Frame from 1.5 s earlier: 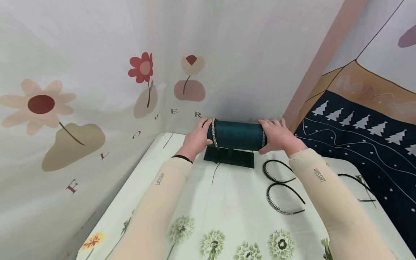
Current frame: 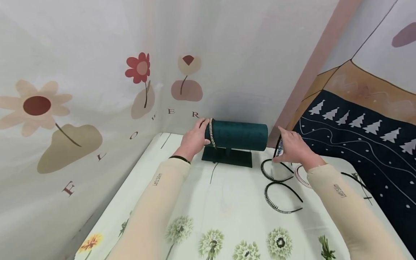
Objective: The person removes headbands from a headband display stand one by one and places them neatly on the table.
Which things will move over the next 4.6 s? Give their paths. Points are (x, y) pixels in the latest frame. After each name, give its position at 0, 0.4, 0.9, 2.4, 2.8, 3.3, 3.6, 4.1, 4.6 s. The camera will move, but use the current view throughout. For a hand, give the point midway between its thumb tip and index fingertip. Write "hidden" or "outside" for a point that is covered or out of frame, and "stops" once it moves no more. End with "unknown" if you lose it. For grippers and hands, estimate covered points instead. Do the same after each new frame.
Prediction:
black toothed headband with blue-silver trim: (279, 148) (297, 161) (323, 194) (307, 201) stops
right hand: (270, 144) (289, 155) (310, 189) (304, 203) (303, 205) (307, 203) stops

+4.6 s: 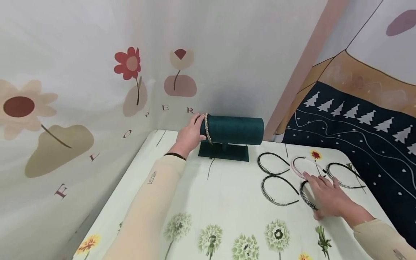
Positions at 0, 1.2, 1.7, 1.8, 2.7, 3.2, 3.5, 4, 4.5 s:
black toothed headband with blue-silver trim: (306, 195) (318, 197) stops
right hand: (304, 194) (282, 133) (262, 112) (257, 109) (201, 125) stops

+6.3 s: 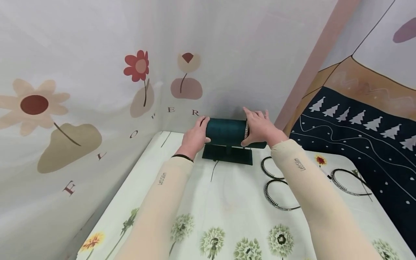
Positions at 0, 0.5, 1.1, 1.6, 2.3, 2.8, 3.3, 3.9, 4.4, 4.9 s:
black headband with beige-gold trim: hidden (251, 134) (251, 131) (251, 133) (252, 134) (252, 135) (255, 136) (263, 135) (267, 137) (283, 143)

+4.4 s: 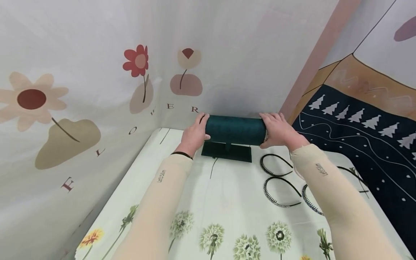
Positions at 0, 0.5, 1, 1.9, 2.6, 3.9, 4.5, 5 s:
black headband with beige-gold trim: (266, 134) (283, 140) (298, 148) (337, 168) hidden (358, 207) (359, 207) (365, 214)
right hand: (256, 131) (275, 136) (290, 141) (330, 165) (356, 195) (355, 206) (354, 207) unknown

